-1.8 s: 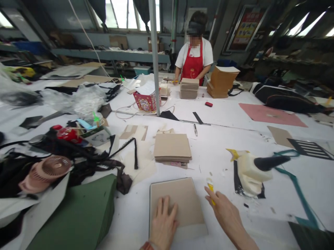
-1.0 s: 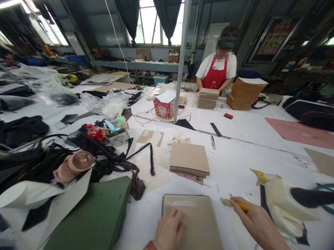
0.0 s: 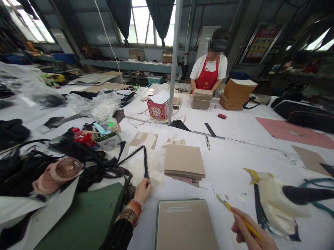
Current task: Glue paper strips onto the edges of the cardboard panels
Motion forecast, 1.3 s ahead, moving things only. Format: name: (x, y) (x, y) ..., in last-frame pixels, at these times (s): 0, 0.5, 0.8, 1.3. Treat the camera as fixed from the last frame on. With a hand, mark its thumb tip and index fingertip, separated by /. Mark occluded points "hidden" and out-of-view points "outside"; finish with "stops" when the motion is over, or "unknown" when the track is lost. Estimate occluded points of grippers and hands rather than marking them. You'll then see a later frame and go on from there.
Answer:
yellow glue brush: (237, 215) (177, 207) (205, 223) (219, 204)
white paper strip: (155, 181) (160, 230) (183, 247) (186, 214)
left hand: (149, 184)/(151, 185) (152, 236)/(160, 229) outside/(184, 238) (168, 212)/(161, 221)
right hand: (236, 220)/(231, 210) (165, 238)/(168, 235) (193, 249)/outside (208, 210)/(211, 211)

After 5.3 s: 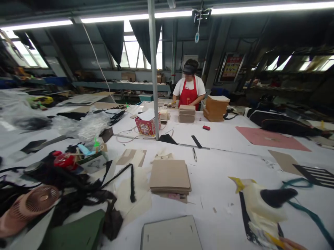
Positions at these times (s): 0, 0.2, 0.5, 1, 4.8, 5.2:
yellow glue brush: hidden (230, 197) (168, 168) hidden (213, 244) (212, 244)
brown cardboard panel: (170, 174) (170, 174) (170, 174) (170, 174) outside outside

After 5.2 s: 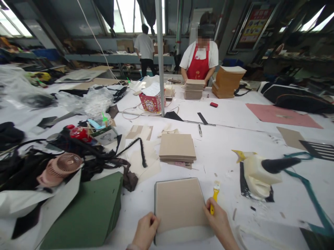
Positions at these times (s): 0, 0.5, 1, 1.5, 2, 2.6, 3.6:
yellow glue brush: (214, 197) (213, 195) (169, 187) (221, 181) (220, 185) (207, 181) (210, 180)
white paper strip: hidden hidden hidden hidden hidden (149, 168) (179, 192)
left hand: (158, 216)/(156, 226) (171, 218)/(180, 204) (180, 218)/(181, 201) (158, 184)/(159, 187) unknown
right hand: (206, 207)/(209, 211) (207, 206)/(203, 204) (168, 187)/(164, 188) (217, 180)/(217, 180) (218, 184)/(217, 182) (205, 185)/(202, 180) (201, 187)/(203, 188)

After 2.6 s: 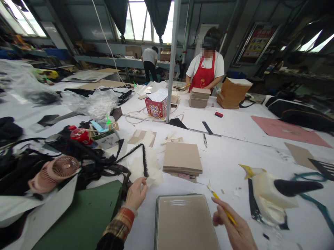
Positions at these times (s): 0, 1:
white paper strip: (152, 181) (187, 213)
left hand: (145, 185)/(147, 183) (171, 211)/(164, 219)
right hand: (219, 210)/(213, 201) (211, 209)/(214, 211)

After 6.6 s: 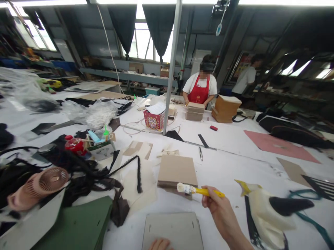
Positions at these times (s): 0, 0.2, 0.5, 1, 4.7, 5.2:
yellow glue brush: (201, 191) (187, 168) (171, 163) (191, 155) (215, 241) (212, 239)
brown cardboard panel: (177, 170) (177, 170) (177, 170) (177, 170) (174, 249) outside
right hand: (210, 188)/(203, 188) (192, 163)/(189, 166) (172, 156)/(173, 161) (194, 150)/(193, 153) outside outside

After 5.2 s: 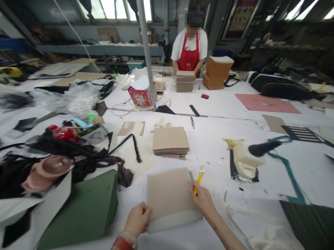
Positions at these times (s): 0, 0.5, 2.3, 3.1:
yellow glue brush: (199, 181) (200, 180) (206, 170) (174, 161)
white paper strip: hidden hidden (145, 161) (137, 168)
left hand: (148, 206)/(147, 214) (166, 202)/(170, 192) (147, 166)/(144, 166) (130, 177)/(134, 173)
right hand: (193, 190)/(192, 191) (195, 186)/(194, 185) (204, 171)/(203, 169) (163, 178)/(165, 173)

